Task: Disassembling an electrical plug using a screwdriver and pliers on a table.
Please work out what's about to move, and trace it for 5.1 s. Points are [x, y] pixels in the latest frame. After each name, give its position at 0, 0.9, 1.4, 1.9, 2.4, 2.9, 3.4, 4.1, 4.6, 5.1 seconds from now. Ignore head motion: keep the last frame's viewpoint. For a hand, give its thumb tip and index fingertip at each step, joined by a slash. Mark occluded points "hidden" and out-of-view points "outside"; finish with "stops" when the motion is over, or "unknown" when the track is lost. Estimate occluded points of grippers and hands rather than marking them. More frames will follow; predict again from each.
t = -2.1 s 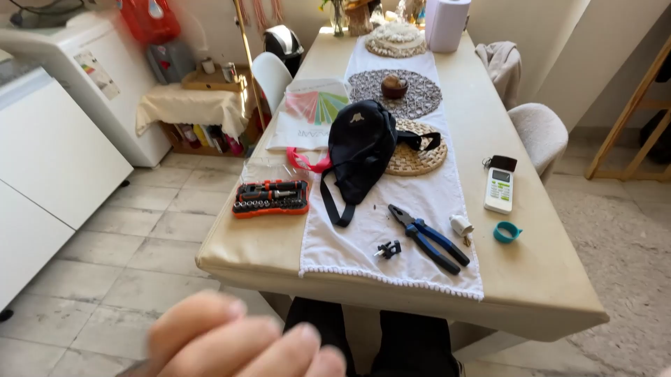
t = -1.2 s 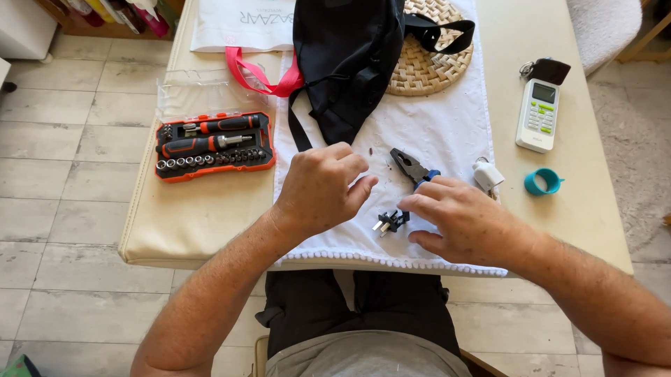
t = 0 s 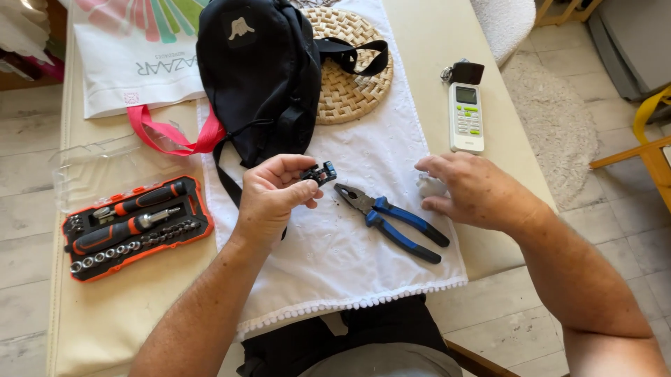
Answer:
black plug insert with metal prongs: [320, 174] [329, 179] [333, 192] [331, 195] [334, 192] stops
white plug housing: [430, 186] [371, 167] [368, 176] [366, 175] [364, 176] [362, 176] [360, 178] [361, 176] [362, 174] [361, 180]
left hand: [318, 184]/[314, 162] [334, 204]/[317, 159] [341, 211]/[337, 172] [344, 214]/[334, 177] [346, 209]/[336, 169] [339, 194]/[339, 165] [342, 201]/[328, 182] [337, 195]/[330, 173] [330, 191]/[322, 171] [335, 194]/[327, 174]
right hand: [425, 199]/[421, 168] [374, 156]/[357, 149] [378, 155]/[361, 152] [380, 162]/[357, 151] [370, 168]/[354, 155] [366, 179]/[359, 162] [363, 177]/[355, 159] [363, 181]/[353, 157] [364, 181]/[355, 157] [360, 192]/[354, 167]

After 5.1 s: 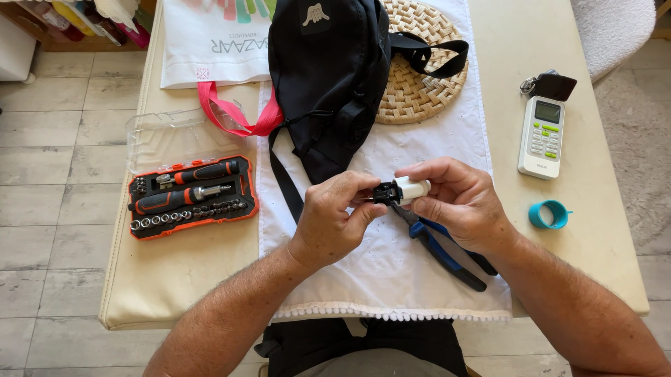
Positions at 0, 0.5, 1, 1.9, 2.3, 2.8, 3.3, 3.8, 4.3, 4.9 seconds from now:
black plug insert with metal prongs: [385, 194] [384, 197] [382, 197] [380, 192] [375, 190] [379, 187] [367, 171] [368, 172] [387, 201] [391, 188]
white plug housing: [412, 190] [408, 192] [405, 195] [418, 185] [430, 171] [428, 175] [425, 177] [425, 181] [396, 183] [423, 197]
left hand: [385, 202]/[381, 180] [388, 207]/[385, 183] [388, 206]/[384, 183] [375, 204]/[379, 175] [375, 201]/[376, 169] [380, 203]/[378, 171] [356, 174]/[372, 170] [354, 173]/[377, 170] [381, 190]/[381, 205] [387, 204]/[384, 193]
right hand: [412, 204]/[410, 176] [406, 208]/[405, 181] [405, 210]/[401, 181] [419, 197]/[422, 165] [434, 183]/[437, 153] [432, 187]/[433, 158] [429, 189]/[430, 159] [443, 185]/[424, 159] [398, 202]/[388, 179] [397, 199]/[398, 183]

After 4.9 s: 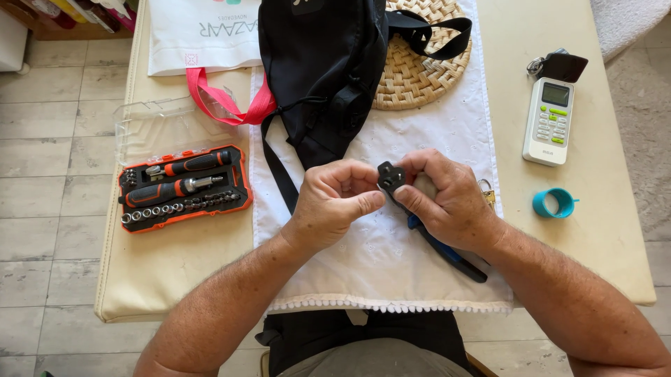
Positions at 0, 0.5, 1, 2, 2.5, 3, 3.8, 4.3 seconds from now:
black plug insert with metal prongs: [390, 177] [390, 182] [384, 180] [361, 172] [365, 175] [380, 177] [380, 184] [382, 185]
white plug housing: [424, 186] [421, 194] [433, 190] [429, 186] [410, 181] stops
left hand: [386, 193]/[383, 182] [392, 199]/[388, 182] [385, 197]/[381, 179] [368, 184]/[372, 152] [371, 191]/[373, 158] [377, 197]/[376, 161] stops
right hand: [396, 188]/[398, 171] [389, 193]/[398, 185] [404, 187]/[408, 179] [411, 199]/[407, 170] [409, 204]/[404, 162] [404, 196]/[404, 158] [410, 196]/[408, 162] [407, 192]/[399, 171]

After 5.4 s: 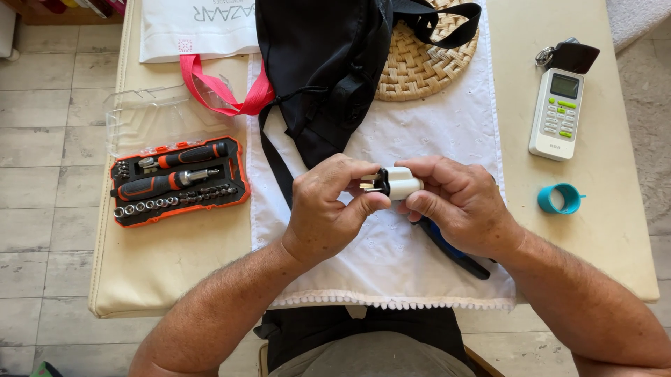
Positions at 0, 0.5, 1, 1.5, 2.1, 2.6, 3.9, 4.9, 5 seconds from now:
black plug insert with metal prongs: [380, 182] [377, 184] [318, 136] [307, 134] [330, 146] [338, 158] [336, 152] [343, 155] [351, 163]
white plug housing: [402, 183] [398, 184] [340, 146] [326, 147] [344, 156] [349, 149] [350, 155] [348, 168] [351, 176]
blue-handled pliers: [437, 229] [437, 229] [437, 229] [437, 229] [437, 229] [437, 229] [436, 220] [455, 130] [455, 130]
left hand: [393, 198]/[378, 165] [396, 202]/[379, 168] [334, 147]/[321, 132] [319, 134]/[311, 122] [346, 157]/[335, 130] [349, 164]/[348, 127] [346, 161]/[343, 131] [366, 180]/[353, 129] [369, 187]/[359, 135]
right hand: [409, 197]/[399, 171] [402, 195]/[398, 168] [491, 109]/[497, 96] [463, 157]/[460, 153] [431, 175]/[429, 165] [435, 175]/[429, 155] [432, 238]/[426, 191] [457, 148]/[451, 109] [457, 150]/[452, 111]

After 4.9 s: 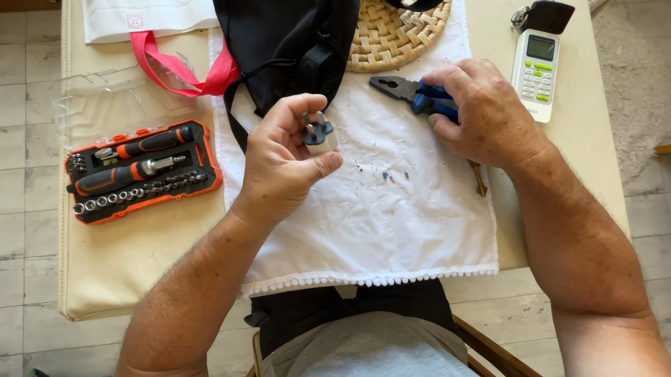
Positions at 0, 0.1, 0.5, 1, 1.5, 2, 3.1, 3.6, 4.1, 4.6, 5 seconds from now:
black plug insert with metal prongs: [317, 131] [325, 139] [336, 151] [325, 132] [313, 146] [337, 139] [353, 139] [352, 139] [357, 142] [356, 143] [351, 133]
white plug housing: [323, 145] [326, 153] [324, 151] [333, 145] [314, 158] [344, 154] [353, 155] [351, 154] [354, 156] [353, 157] [351, 148]
tiny metal screw: [407, 175] [407, 175] [407, 175] [407, 175] [386, 173] [366, 170] [374, 150] [353, 158] [361, 156] [351, 157] [343, 157]
left hand: [343, 157]/[325, 103] [346, 164]/[331, 108] [349, 167]/[333, 106] [350, 161]/[334, 106] [349, 153]/[341, 140] [360, 171]/[352, 129] [363, 166]/[359, 128] [363, 167]/[355, 128] [363, 164]/[358, 123] [364, 165]/[356, 124] [362, 159]/[355, 123]
right hand: [436, 118]/[427, 77] [436, 121]/[429, 79] [408, 175]/[403, 163] [410, 175]/[414, 176] [392, 162]/[398, 167] [374, 162]/[381, 170] [371, 142]/[378, 152] [373, 144]/[375, 148] [374, 141]/[378, 152] [378, 139]/[383, 155] [379, 132]/[382, 144]

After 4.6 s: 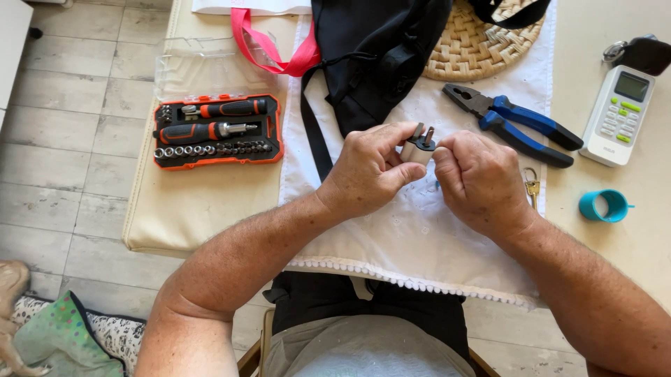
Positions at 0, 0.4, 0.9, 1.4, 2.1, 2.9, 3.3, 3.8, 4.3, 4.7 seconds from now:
black plug insert with metal prongs: [423, 142] [418, 132] hidden hidden hidden [396, 101] [392, 106] stops
white plug housing: [416, 156] [414, 147] hidden hidden hidden [395, 121] stops
black and orange ratchet screwdriver: [203, 132] [203, 132] [203, 132] [203, 132] [195, 122] [623, 66] [480, 121] [476, 135] [466, 138] [464, 137]
tiny metal screw: [435, 146] [434, 142] hidden hidden hidden hidden hidden [407, 117] stops
left hand: [426, 165]/[426, 124] [424, 159]/[424, 124] [388, 136]/[399, 113] [375, 138]/[378, 120] [373, 130]/[365, 122] [399, 123]/[406, 101] [394, 128]/[400, 100] stops
right hand: [444, 143]/[444, 161] [448, 136]/[446, 150] [334, 115]/[335, 109] [250, 123]/[259, 120] [242, 110]/[263, 113] outside/[637, 9] [475, 141]/[487, 105] [468, 145]/[476, 130] [461, 148]/[468, 133] [461, 148]/[467, 133]

